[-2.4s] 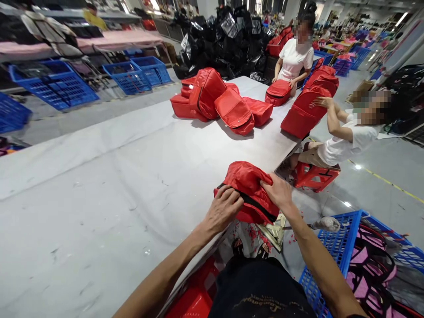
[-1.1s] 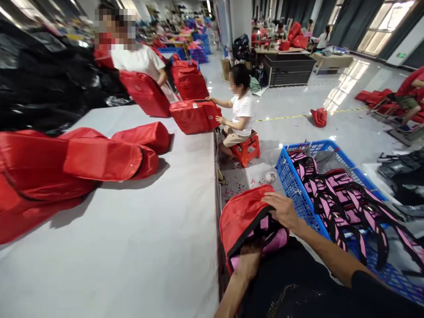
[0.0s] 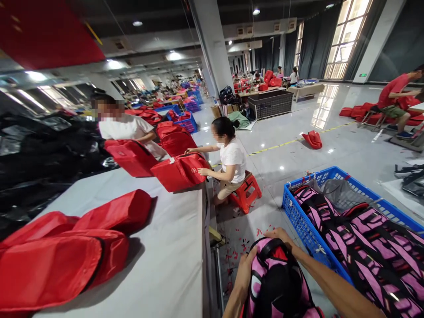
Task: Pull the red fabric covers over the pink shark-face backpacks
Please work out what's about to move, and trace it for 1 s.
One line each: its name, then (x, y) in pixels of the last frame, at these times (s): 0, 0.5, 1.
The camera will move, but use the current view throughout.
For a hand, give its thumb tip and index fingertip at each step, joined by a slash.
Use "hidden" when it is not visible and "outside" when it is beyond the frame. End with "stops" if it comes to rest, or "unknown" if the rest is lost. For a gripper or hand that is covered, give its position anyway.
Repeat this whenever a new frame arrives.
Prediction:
pink shark backpack with red lining: (278, 283) (282, 298) outside
left hand: (258, 248)/(263, 262) (265, 265)/(263, 282) (246, 278)/(242, 292)

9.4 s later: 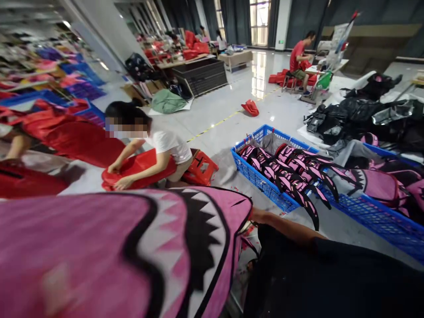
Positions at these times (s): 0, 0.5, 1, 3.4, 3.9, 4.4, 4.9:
pink shark backpack with red lining: (132, 252) (230, 153) (264, 119) hidden hidden hidden hidden
pink shark backpack with red lining: hidden hidden hidden outside outside (53, 296) hidden

